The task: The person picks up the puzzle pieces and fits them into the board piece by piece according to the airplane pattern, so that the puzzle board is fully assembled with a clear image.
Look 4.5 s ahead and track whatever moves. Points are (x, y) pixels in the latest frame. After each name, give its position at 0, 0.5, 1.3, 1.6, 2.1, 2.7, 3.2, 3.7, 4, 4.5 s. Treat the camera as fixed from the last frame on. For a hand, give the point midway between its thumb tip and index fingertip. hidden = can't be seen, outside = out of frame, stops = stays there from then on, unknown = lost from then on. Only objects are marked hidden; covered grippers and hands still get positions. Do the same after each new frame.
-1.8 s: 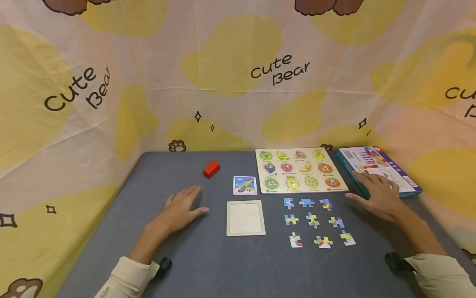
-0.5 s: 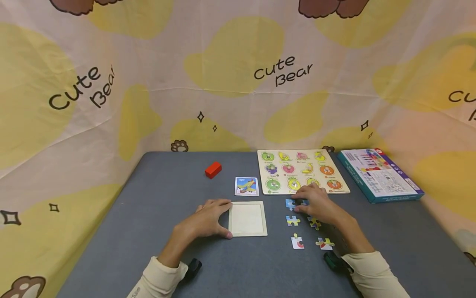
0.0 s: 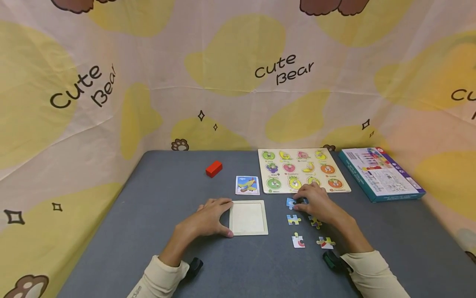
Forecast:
blue sky corner puzzle piece: (291, 203) (291, 204) (281, 203) (269, 207) (250, 210) (238, 210) stops
right hand: (291, 205) (291, 205) (281, 206) (270, 211) (250, 211) (239, 210) (236, 207) (236, 207) (236, 207) (244, 207)

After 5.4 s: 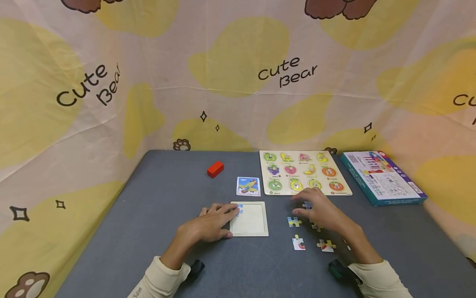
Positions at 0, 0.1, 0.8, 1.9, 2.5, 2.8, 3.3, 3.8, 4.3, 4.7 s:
blue sky edge puzzle piece: (307, 205) (307, 205) (310, 205) (310, 205) (299, 205) (286, 208) (268, 206) (255, 207) (248, 207) (248, 207)
right hand: (290, 207) (296, 206) (309, 205) (310, 209) (299, 209) (287, 211) (268, 211) (255, 209) (249, 210) (248, 210)

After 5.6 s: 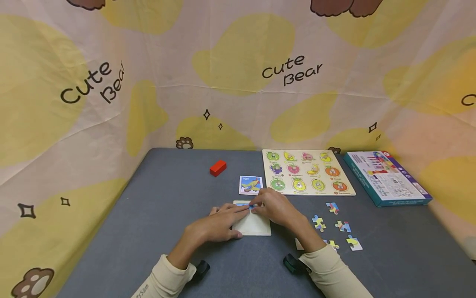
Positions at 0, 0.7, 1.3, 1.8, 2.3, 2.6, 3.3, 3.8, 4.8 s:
blue and red corner puzzle piece: (332, 208) (332, 208) (332, 208) (332, 208) (332, 208) (333, 207) (333, 208) (331, 208) (300, 209)
right hand: (249, 210) (256, 206) (291, 206) (320, 205) (333, 205) (333, 206) (332, 210) (329, 211) (299, 212)

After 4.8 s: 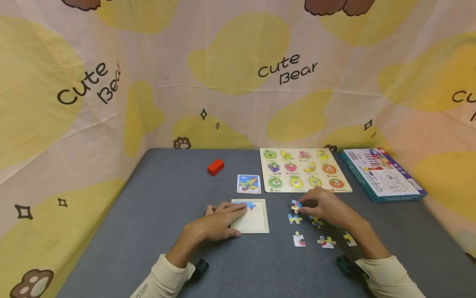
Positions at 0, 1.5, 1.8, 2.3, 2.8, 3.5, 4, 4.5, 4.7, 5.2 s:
blue and red corner puzzle piece: (296, 206) (261, 207) stops
right hand: (296, 209) (260, 209) (258, 209) (256, 208) (256, 208) (256, 208) (258, 207) (279, 210) (287, 215) (294, 221)

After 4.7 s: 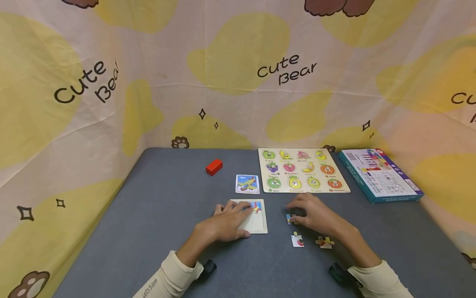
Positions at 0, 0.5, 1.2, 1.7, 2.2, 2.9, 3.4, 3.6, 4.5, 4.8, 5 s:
blue and yellow edge puzzle piece: (292, 219) (293, 219) (292, 218) (292, 219) (284, 216) (262, 216) (250, 216) (245, 216) (237, 213) stops
left hand: (249, 221) (249, 221) (233, 219) stops
right hand: (286, 215) (292, 221) (291, 221) (292, 222) (285, 220) (264, 218) (250, 219) (245, 219) (237, 217) stops

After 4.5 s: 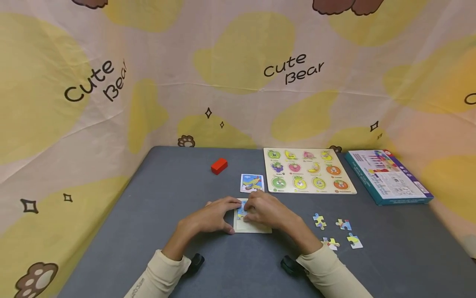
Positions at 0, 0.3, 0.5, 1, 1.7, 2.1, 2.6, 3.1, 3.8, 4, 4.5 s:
right hand: (242, 216) (243, 216) (242, 216) (242, 217) (241, 216) (242, 215) (255, 215) (286, 216) (315, 220) (317, 221) (319, 223)

